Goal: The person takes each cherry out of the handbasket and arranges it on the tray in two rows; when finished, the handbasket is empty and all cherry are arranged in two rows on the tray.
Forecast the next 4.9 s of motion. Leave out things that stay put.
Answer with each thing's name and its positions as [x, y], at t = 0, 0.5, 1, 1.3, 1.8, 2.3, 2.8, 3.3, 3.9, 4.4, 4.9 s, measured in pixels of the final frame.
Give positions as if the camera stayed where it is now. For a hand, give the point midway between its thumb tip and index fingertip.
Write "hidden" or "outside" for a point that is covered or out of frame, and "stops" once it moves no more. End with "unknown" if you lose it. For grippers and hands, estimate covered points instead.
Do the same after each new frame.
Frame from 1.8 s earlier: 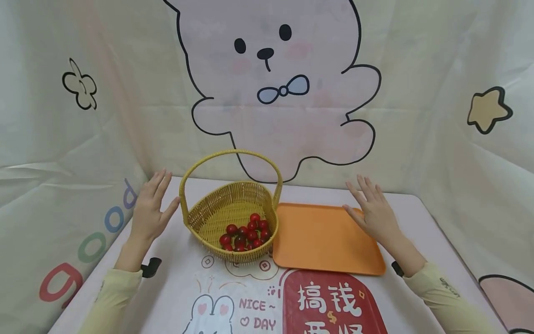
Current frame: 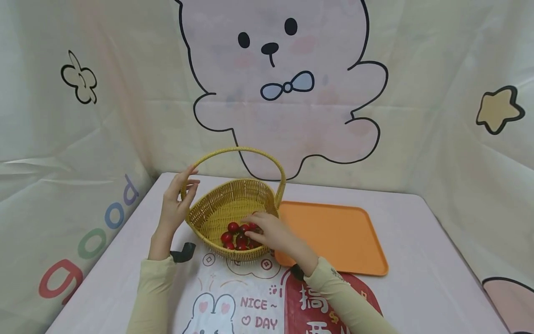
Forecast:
red cherry: [226, 238] [226, 238] [226, 238] [224, 238] [224, 231] [228, 225] [239, 220] [258, 209] [280, 198] [296, 192] [298, 199]
right hand: [246, 229] [233, 232] [226, 236] [226, 238] [224, 232] [228, 226] [240, 223] [260, 211] [285, 201] [301, 195] [300, 199]

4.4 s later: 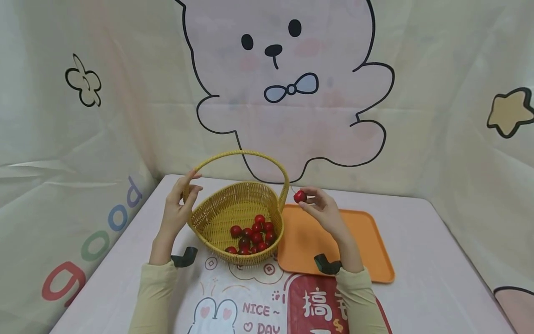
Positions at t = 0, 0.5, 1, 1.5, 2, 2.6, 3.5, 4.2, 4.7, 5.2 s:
red cherry: [300, 196] [301, 203] [300, 210] [297, 216] [292, 217] stops
right hand: [304, 199] [304, 203] [303, 212] [301, 218] [296, 219] [295, 219] [298, 205] [270, 214] [247, 229] [234, 242]

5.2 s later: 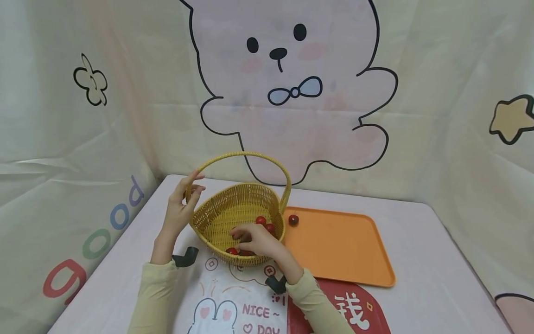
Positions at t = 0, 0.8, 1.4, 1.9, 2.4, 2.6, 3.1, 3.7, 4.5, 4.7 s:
red cherry: [232, 251] [230, 250] [228, 245] [228, 236] [233, 230] [237, 227] [249, 223] [268, 223] [294, 218] [299, 218]
right hand: [235, 243] [232, 251] [229, 246] [229, 236] [234, 233] [238, 230] [250, 226] [269, 224] [298, 221] [302, 221]

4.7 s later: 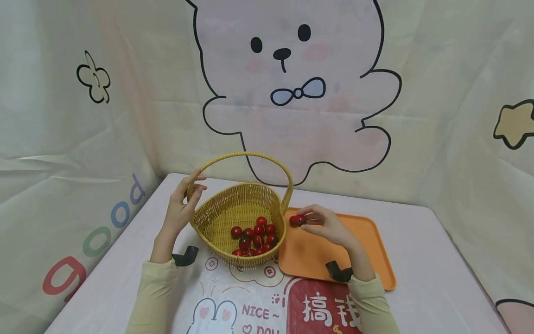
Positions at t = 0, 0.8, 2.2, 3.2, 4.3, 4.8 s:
right hand: [303, 222] [313, 217] [310, 222] [312, 217] [282, 219] [258, 222]

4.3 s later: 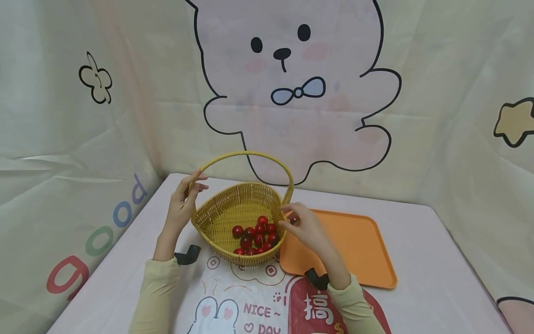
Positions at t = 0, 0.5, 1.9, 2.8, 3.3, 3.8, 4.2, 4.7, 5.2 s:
red cherry: [238, 231] [238, 231] [237, 231] [237, 227] [239, 222] [245, 216] [260, 214] [277, 218] [298, 217]
right hand: [283, 218] [259, 220] [239, 228] [237, 227] [239, 224] [246, 218] [261, 217] [277, 220] [299, 218]

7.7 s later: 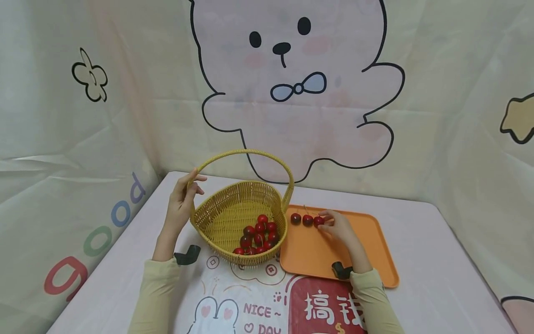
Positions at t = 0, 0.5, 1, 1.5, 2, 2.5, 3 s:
right hand: [323, 221] [326, 219] [316, 214] [284, 223] [254, 234] [241, 242] [238, 250]

